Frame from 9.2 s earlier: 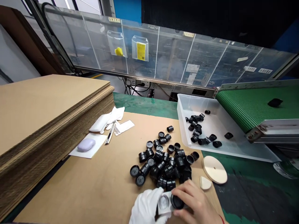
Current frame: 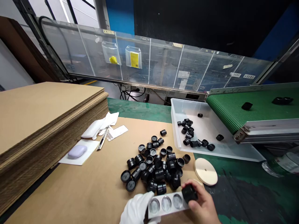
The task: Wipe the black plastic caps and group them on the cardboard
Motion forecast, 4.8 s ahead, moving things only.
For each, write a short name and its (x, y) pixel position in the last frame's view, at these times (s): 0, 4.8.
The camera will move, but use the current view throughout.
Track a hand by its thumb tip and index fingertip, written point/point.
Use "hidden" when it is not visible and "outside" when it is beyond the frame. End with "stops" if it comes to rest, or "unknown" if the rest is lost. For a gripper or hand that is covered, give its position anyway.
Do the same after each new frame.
small bunch of black caps: (192, 134) (213, 142)
right hand: (188, 205)/(182, 186) (201, 122)/(203, 120)

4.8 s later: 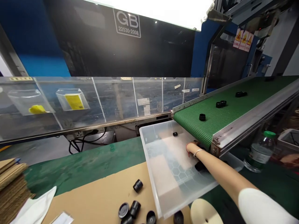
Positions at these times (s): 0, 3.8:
small bunch of black caps: (201, 166) (212, 164)
right hand: (181, 145)/(182, 142) outside

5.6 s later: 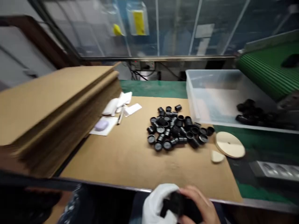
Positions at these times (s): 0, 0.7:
black plastic cap: (175, 205) (174, 191)
left hand: (175, 205)/(176, 189) (170, 189)/(173, 181)
right hand: (184, 215)/(183, 194) (219, 165)/(213, 154)

